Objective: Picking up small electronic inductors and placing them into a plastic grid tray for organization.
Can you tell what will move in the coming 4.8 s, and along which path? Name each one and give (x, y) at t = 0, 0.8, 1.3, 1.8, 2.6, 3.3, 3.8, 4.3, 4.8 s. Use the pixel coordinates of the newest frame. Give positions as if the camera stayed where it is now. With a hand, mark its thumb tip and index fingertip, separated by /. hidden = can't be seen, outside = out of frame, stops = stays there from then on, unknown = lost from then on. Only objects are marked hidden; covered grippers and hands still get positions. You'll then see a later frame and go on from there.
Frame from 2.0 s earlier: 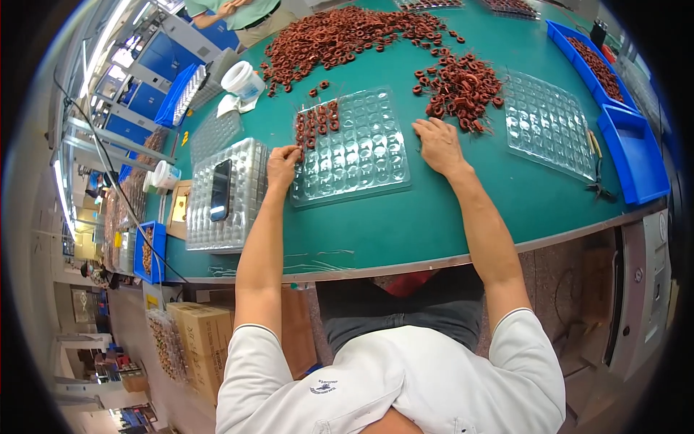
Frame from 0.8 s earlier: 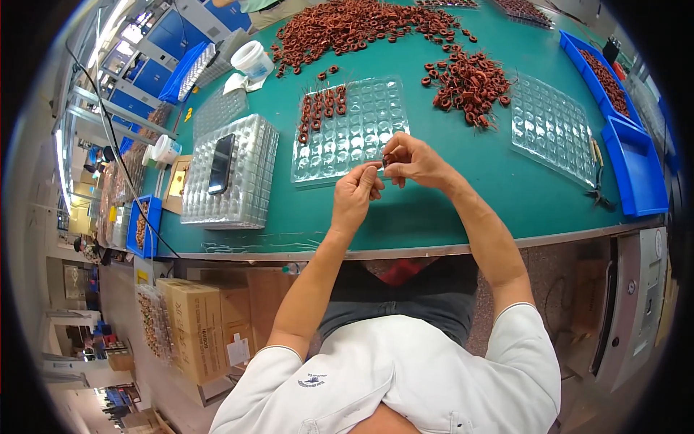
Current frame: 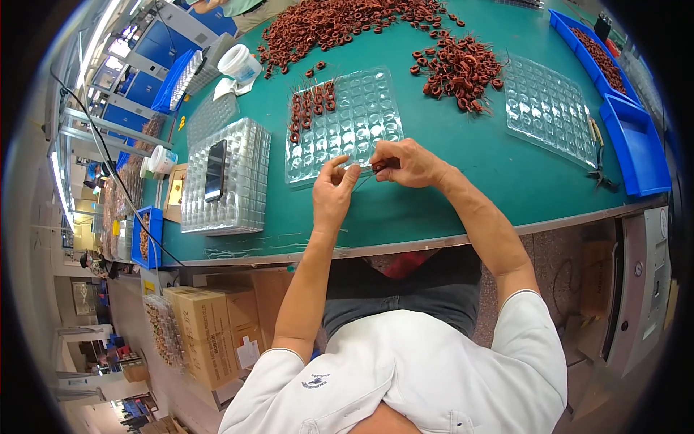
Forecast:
red toroidal inductor with wire leads: (381, 165) (378, 157) (376, 167) (376, 153) (369, 172) (369, 179) (370, 175) (358, 169) (370, 178)
left hand: (353, 165)/(354, 168) (327, 172)/(325, 170) (359, 166)/(363, 175) (368, 170)/(356, 154) (358, 175)/(356, 172) (355, 182)/(354, 180) (340, 165)/(336, 164) (347, 168)/(354, 162) (360, 177)/(372, 181)
right hand: (378, 179)/(378, 162) (374, 172)/(375, 152) (372, 180)/(374, 163) (377, 144)/(377, 157) (366, 180)/(370, 171) (367, 191)/(369, 178) (366, 186)/(371, 172) (362, 171)/(363, 164) (367, 163)/(360, 164)

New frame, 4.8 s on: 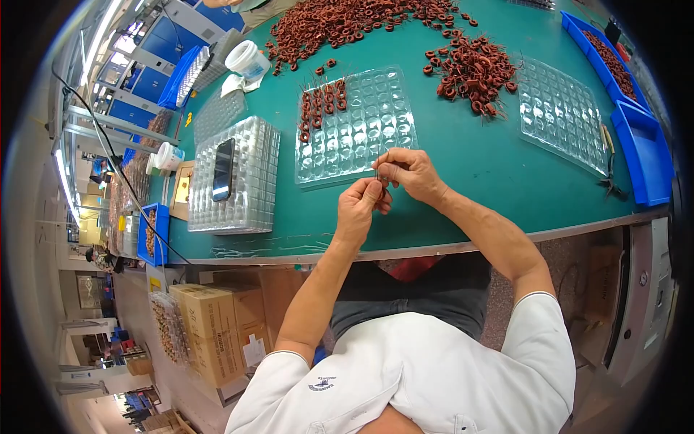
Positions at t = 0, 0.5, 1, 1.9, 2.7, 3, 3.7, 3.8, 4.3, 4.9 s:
red toroidal inductor with wire leads: (383, 180) (367, 177) (371, 175) (327, 124) stops
red toroidal inductor with wire leads: hidden hidden hidden hidden (387, 56) (418, 87) (423, 115) (428, 122) (424, 126) (444, 124)
left hand: (373, 181)/(385, 184) (359, 177)/(368, 168) (362, 179)/(369, 171) (314, 186)/(292, 187) (310, 172)/(301, 180) (314, 170)/(306, 179) (323, 160)/(313, 170) (327, 165)/(317, 175) (330, 165)/(320, 173) (337, 161)/(327, 169)
right hand: (380, 166)/(373, 167) (374, 172)/(371, 170) (366, 176)/(367, 173) (302, 111)/(308, 109) (358, 49)/(356, 52) (398, 85)/(389, 82) (440, 120)/(437, 105) (446, 129)/(439, 112) (455, 121)/(445, 115) (478, 98)/(483, 89)

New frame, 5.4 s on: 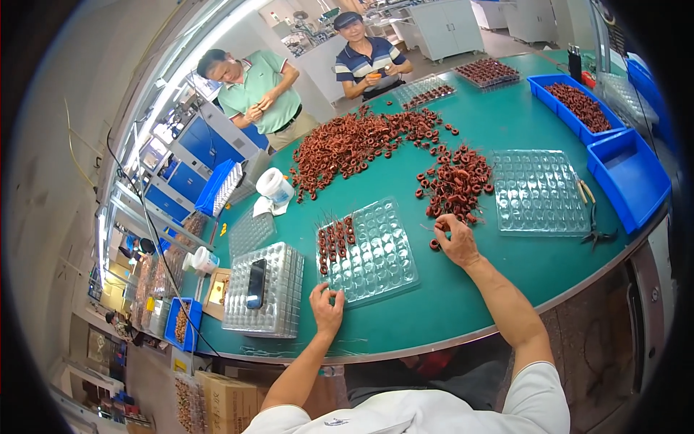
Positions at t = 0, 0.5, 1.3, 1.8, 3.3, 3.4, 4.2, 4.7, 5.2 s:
red toroidal inductor with wire leads: (441, 225) (446, 217) (400, 280) (386, 308) (389, 309) (389, 310) (391, 295) (392, 311) (397, 292)
left hand: (341, 294)/(336, 297) (344, 291)/(337, 293) (374, 296)/(366, 281) (370, 299)/(370, 302) (373, 315)/(374, 317) (371, 310)/(374, 314) (368, 291)/(374, 288) (379, 304)/(386, 296) (372, 295)/(375, 285)
right hand: (437, 231)/(440, 223) (441, 221)/(449, 215) (398, 280)/(400, 277) (385, 312)/(387, 304) (386, 311)/(388, 304) (387, 312)/(389, 305) (388, 296)/(391, 290) (392, 312)/(395, 306) (396, 293)/(396, 288)

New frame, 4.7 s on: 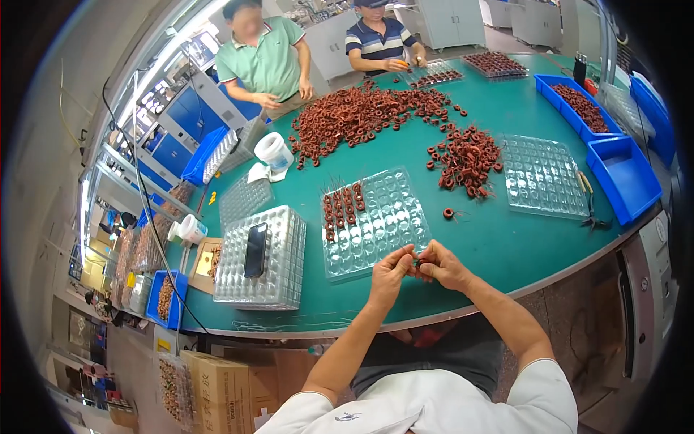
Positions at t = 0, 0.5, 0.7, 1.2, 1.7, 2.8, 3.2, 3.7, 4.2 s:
red toroidal inductor with wire leads: (421, 263) (424, 242) (425, 244) (424, 249) (426, 251) (427, 259) (422, 245) (399, 269) hidden
left hand: (408, 254)/(413, 246) (400, 244)/(401, 235) (415, 254)/(408, 238) (412, 253)/(411, 247) (414, 255)/(411, 252) (412, 260)/(410, 258) (402, 244)/(400, 244) (398, 261)/(406, 261) (384, 293)/(391, 292)
right hand: (421, 264)/(423, 257) (423, 243)/(422, 239) (422, 247)/(420, 242) (421, 258)/(422, 246) (420, 260)/(422, 250) (423, 267)/(425, 258) (417, 256)/(421, 247) (406, 281)/(407, 273) (381, 281)/(380, 278)

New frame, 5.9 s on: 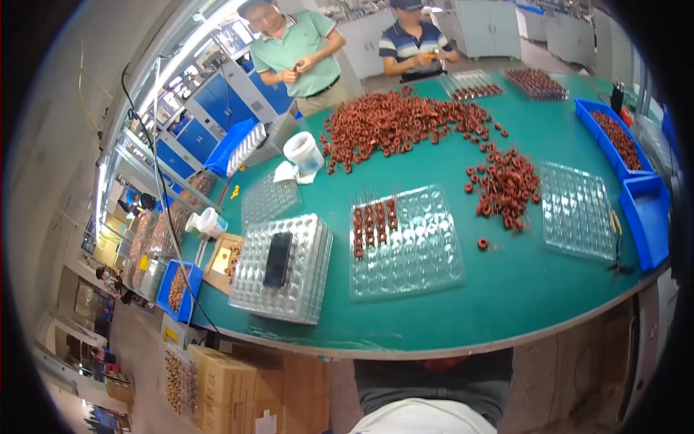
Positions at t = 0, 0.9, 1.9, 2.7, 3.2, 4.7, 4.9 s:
red toroidal inductor with wire leads: (483, 244) (483, 244) (483, 244) (481, 237) (481, 229) (465, 239) (462, 241)
red toroidal inductor with wire leads: hidden hidden (421, 351) (365, 254) (384, 245) (386, 224) (386, 224)
left hand: (352, 423)/(350, 426) (341, 422)/(336, 428) (425, 354)/(429, 349) (367, 255)/(362, 249) (380, 239)/(376, 236) (455, 239)/(458, 246) (451, 237)/(455, 246)
right hand: outside (527, 416)/(532, 418) (427, 351)/(429, 350) (476, 244)/(482, 239) (486, 228)/(485, 220) (464, 242)/(464, 234) (462, 243)/(461, 234)

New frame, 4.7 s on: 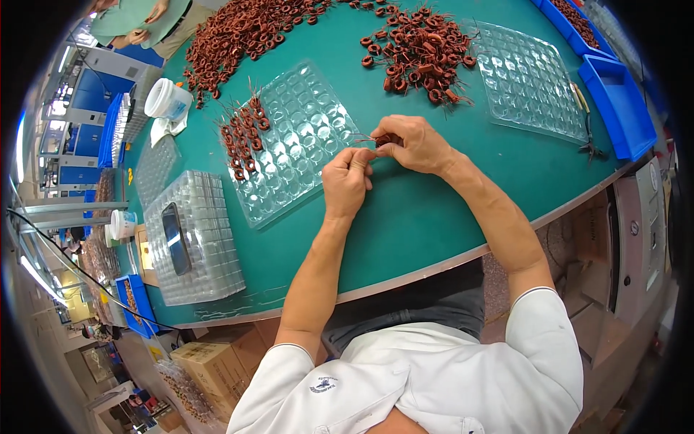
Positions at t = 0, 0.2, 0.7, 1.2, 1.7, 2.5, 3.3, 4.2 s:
red toroidal inductor with wire leads: (385, 140) (381, 144) (385, 153) (394, 148) (399, 156) (379, 144) (388, 145) (383, 192)
left hand: (366, 149)/(374, 157) (358, 148)/(369, 158) (356, 150)/(360, 153) (367, 153)/(371, 152) (385, 168)/(389, 166) (350, 146)/(355, 156) (377, 154)/(376, 148) (371, 213)/(366, 206)
right hand: (383, 148)/(379, 136) (380, 151)/(374, 139) (382, 165)/(377, 150) (392, 161)/(387, 145) (400, 168)/(393, 157) (378, 158)/(374, 142) (385, 125)/(386, 156) (392, 219)/(382, 199)

